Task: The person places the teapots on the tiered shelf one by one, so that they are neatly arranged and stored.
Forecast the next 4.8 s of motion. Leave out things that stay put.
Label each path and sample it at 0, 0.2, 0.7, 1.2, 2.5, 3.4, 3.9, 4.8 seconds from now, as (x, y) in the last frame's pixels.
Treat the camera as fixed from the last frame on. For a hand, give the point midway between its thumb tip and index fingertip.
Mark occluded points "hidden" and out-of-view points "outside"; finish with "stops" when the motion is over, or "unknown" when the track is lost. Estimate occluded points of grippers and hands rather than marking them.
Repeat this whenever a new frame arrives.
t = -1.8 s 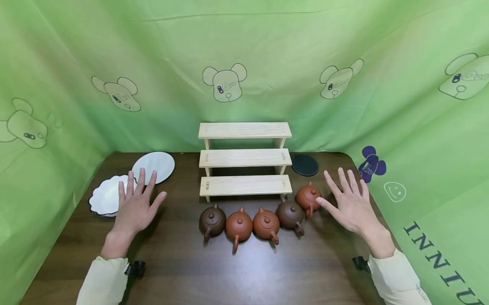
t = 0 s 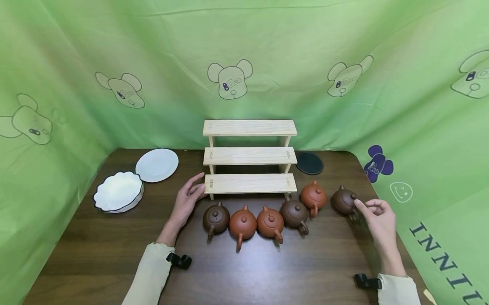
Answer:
dark brown clay teapot: (344, 201) (344, 201) (344, 201) (344, 200) (348, 196) (354, 182) (338, 172) (304, 157)
right hand: (368, 205) (367, 210) (359, 215) (357, 216) (358, 209) (358, 198) (343, 186) (309, 170)

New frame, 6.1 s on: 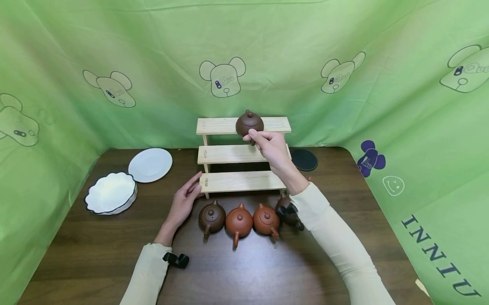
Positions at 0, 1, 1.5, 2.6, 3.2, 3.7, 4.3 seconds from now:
dark brown clay teapot: (249, 125) (230, 118) stops
right hand: (250, 134) (227, 127) (226, 125) (227, 125) (240, 125) (261, 130) (284, 145)

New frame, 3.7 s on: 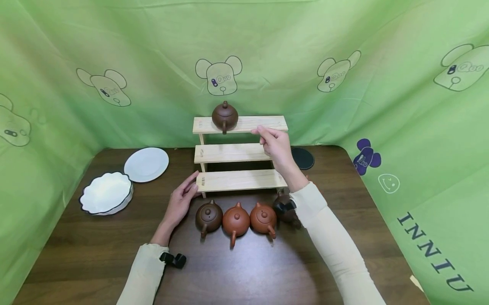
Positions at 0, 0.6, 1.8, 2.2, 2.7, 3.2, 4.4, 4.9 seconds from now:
red-orange clay teapot: (305, 190) (305, 190) (305, 190) (305, 190) (305, 190) (304, 189) (307, 189) (314, 180)
right hand: (257, 129) (280, 144) (313, 192) (318, 200) (313, 206) (307, 205) (312, 204) (319, 194)

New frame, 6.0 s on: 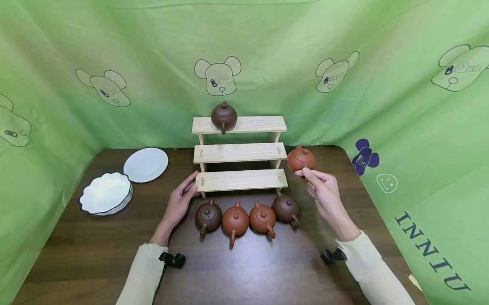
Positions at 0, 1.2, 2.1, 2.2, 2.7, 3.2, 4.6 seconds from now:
red-orange clay teapot: (300, 159) (275, 127) (262, 117) stops
right hand: (305, 171) (277, 134) (263, 124) (262, 124) (262, 125) (262, 124) (277, 129)

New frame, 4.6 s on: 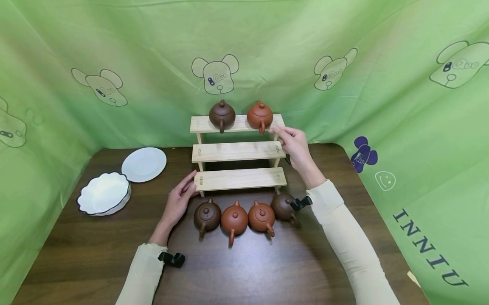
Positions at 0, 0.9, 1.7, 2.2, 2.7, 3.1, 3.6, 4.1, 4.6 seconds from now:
right hand: (275, 127) (290, 159) (298, 189) (300, 202) (302, 218) (298, 227) (294, 225) stops

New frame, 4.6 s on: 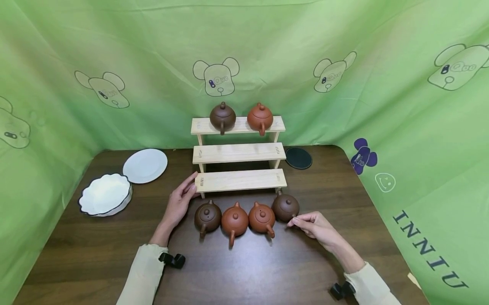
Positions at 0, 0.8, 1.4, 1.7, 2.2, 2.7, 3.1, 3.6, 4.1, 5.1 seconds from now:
dark brown clay teapot: (286, 208) (291, 197) (284, 188) (277, 182) (261, 172) (247, 164) (237, 159) (226, 155) (220, 151) (217, 148)
right hand: (295, 226) (297, 215) (288, 207) (280, 201) (264, 189) (249, 179) (236, 174) (222, 168) (216, 162) (213, 160)

